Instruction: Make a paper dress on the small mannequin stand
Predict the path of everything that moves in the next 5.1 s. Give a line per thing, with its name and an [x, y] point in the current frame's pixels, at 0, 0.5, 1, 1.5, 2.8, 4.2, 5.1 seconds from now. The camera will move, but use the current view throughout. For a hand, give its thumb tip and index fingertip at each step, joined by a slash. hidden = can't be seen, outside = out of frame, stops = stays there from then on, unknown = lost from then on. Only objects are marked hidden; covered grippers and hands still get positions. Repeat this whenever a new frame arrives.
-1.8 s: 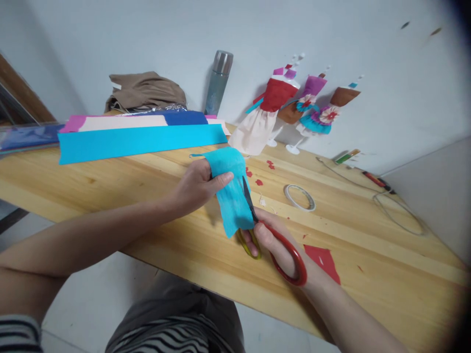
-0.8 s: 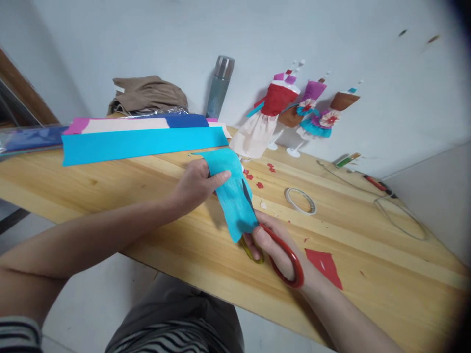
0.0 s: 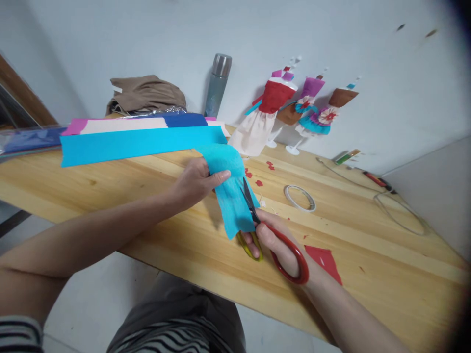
scissors with red and yellow handles: [260, 227] [260, 227] [257, 224] [258, 222] [305, 156] [295, 162] [288, 165]
wide turquoise crepe paper piece: [232, 188] [233, 191] [231, 189] [218, 178] [270, 91] [267, 119] [266, 122]
left hand: [234, 175]/[231, 176] [236, 178]/[233, 183] [236, 178]/[232, 182] [223, 158]/[219, 159] [298, 30]/[278, 80] [284, 89]/[268, 124] [283, 95]/[266, 126]
right hand: [260, 225]/[247, 237] [257, 225]/[246, 239] [244, 221]/[243, 235] [238, 230]/[235, 222] [313, 161]/[271, 163] [298, 157]/[260, 159] [283, 159]/[258, 164]

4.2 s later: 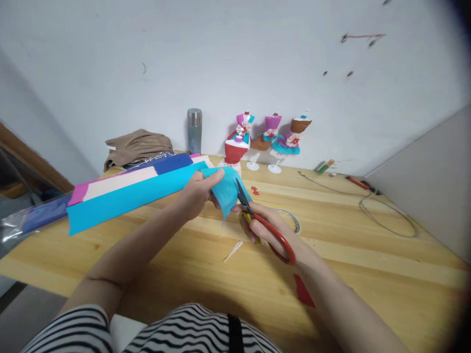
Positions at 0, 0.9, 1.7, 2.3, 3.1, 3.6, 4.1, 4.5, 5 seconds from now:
wide turquoise crepe paper piece: [226, 188] [226, 190] [220, 183] [223, 182] [221, 180] stops
left hand: [230, 170]/[230, 188] [232, 173]/[228, 190] [224, 163]/[219, 181] [228, 170]/[228, 186] [226, 167]/[223, 177] [229, 170]/[227, 179] [231, 173]/[226, 185] [231, 173]/[227, 186] [230, 171]/[229, 182]
right hand: [250, 222]/[232, 212] [243, 220]/[232, 215] [242, 221]/[233, 220] [249, 221]/[231, 220] [233, 222]/[233, 225] [246, 225]/[229, 221] [246, 224]/[230, 221] [240, 222]/[229, 221] [238, 223]/[229, 222]

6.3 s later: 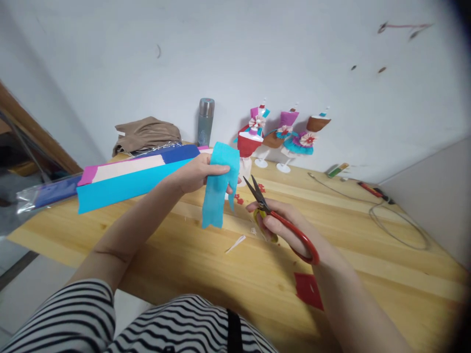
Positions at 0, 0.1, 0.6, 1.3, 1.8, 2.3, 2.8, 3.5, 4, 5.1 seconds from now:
scissors with red and yellow handles: [269, 214] [269, 214] [260, 217] [247, 244] [274, 221] [243, 246] [269, 248] [266, 228] [263, 228] [261, 230]
wide turquoise crepe paper piece: [219, 183] [219, 182] [224, 180] [212, 173] [218, 182] [205, 174] [224, 201] [229, 186] [236, 198] [238, 204]
left hand: [234, 170]/[234, 177] [233, 171]/[234, 175] [236, 161]/[237, 170] [221, 153]/[226, 163] [229, 167]/[233, 169] [219, 156]/[224, 155] [227, 160]/[229, 159] [236, 163]/[244, 171] [243, 169]/[253, 182] [249, 174]/[251, 185]
right hand: [262, 218]/[248, 213] [262, 217]/[248, 213] [252, 220]/[240, 215] [237, 249]/[237, 238] [269, 227]/[264, 230] [235, 252]/[242, 246] [250, 255]/[250, 242] [253, 234]/[246, 224] [256, 232]/[248, 230] [255, 231]/[253, 239]

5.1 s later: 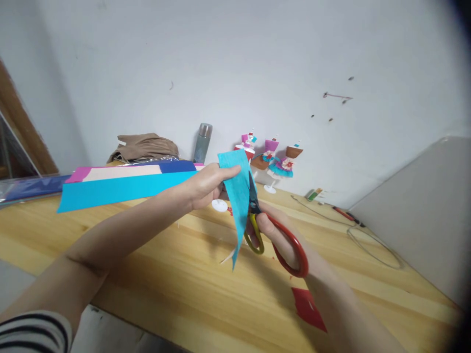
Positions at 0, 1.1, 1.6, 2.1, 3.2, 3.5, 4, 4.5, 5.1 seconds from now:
scissors with red and yellow handles: [260, 218] [261, 218] [262, 217] [262, 217] [263, 217] [266, 218] [240, 244] [219, 264] [219, 264]
wide turquoise crepe paper piece: [238, 196] [245, 208] [243, 210] [242, 207] [232, 217] [214, 203] [176, 175] [216, 166] [215, 174]
narrow turquoise crepe paper strip: hidden hidden hidden hidden hidden [237, 200] [233, 184] [247, 209] [249, 211]
left hand: [248, 166]/[249, 179] [257, 174]/[251, 185] [260, 184]/[252, 192] [257, 189]/[250, 197] [255, 205]/[248, 214] [233, 180]/[231, 186] [220, 160]/[229, 177] [238, 174]/[237, 192] [214, 151]/[215, 164]
right hand: [255, 215]/[251, 231] [247, 210]/[248, 230] [258, 213]/[251, 229] [251, 210]/[251, 228] [257, 208]/[247, 223] [250, 216]/[246, 221] unknown

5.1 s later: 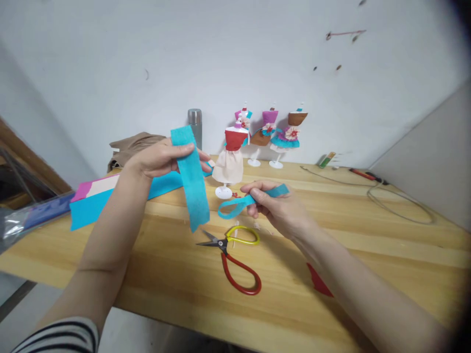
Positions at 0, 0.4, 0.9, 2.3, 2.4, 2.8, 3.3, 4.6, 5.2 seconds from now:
wide turquoise crepe paper piece: [191, 177] [172, 150] [174, 178] stops
narrow turquoise crepe paper strip: [248, 201] [249, 198] [255, 193] [258, 178] [258, 177] [257, 178] [260, 176] [249, 190] [247, 204]
left hand: [198, 144]/[204, 158] [163, 151]/[165, 156] [210, 163]/[206, 166] [237, 177]/[236, 173] [233, 174]/[234, 173] [234, 176]/[229, 180] [234, 176]/[233, 178] [230, 197]/[220, 200] [258, 212]/[255, 215]
right hand: [246, 188]/[243, 193] [248, 187]/[247, 188] [254, 180]/[252, 183] [278, 184]/[281, 168] [276, 181]/[281, 170] [278, 180]/[294, 182] [293, 176]/[294, 172] [272, 188]/[273, 195] [262, 203]/[263, 213]

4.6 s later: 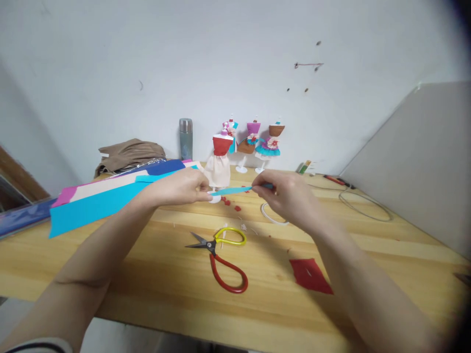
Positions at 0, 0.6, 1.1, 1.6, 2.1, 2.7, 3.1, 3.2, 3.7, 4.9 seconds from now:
narrow turquoise crepe paper strip: [234, 191] [233, 204] [229, 201] [235, 199] [238, 198] [193, 232] [237, 203] [237, 203] [235, 204] [237, 199]
left hand: [217, 197]/[208, 200] [242, 210]/[239, 213] [239, 206]/[235, 213] [241, 202]/[230, 215] [238, 201]/[224, 212] [237, 205]/[228, 214] [237, 206]/[221, 215] [236, 206]/[220, 215] [235, 208]/[224, 215] [236, 200]/[227, 212]
right hand: [254, 189]/[255, 195] [246, 202]/[246, 211] [246, 197]/[250, 206] [245, 196]/[258, 203] [266, 170]/[256, 185] [235, 201]/[243, 209] [237, 202]/[246, 210] [238, 201]/[247, 209] [233, 202]/[232, 202] [244, 197]/[251, 206]

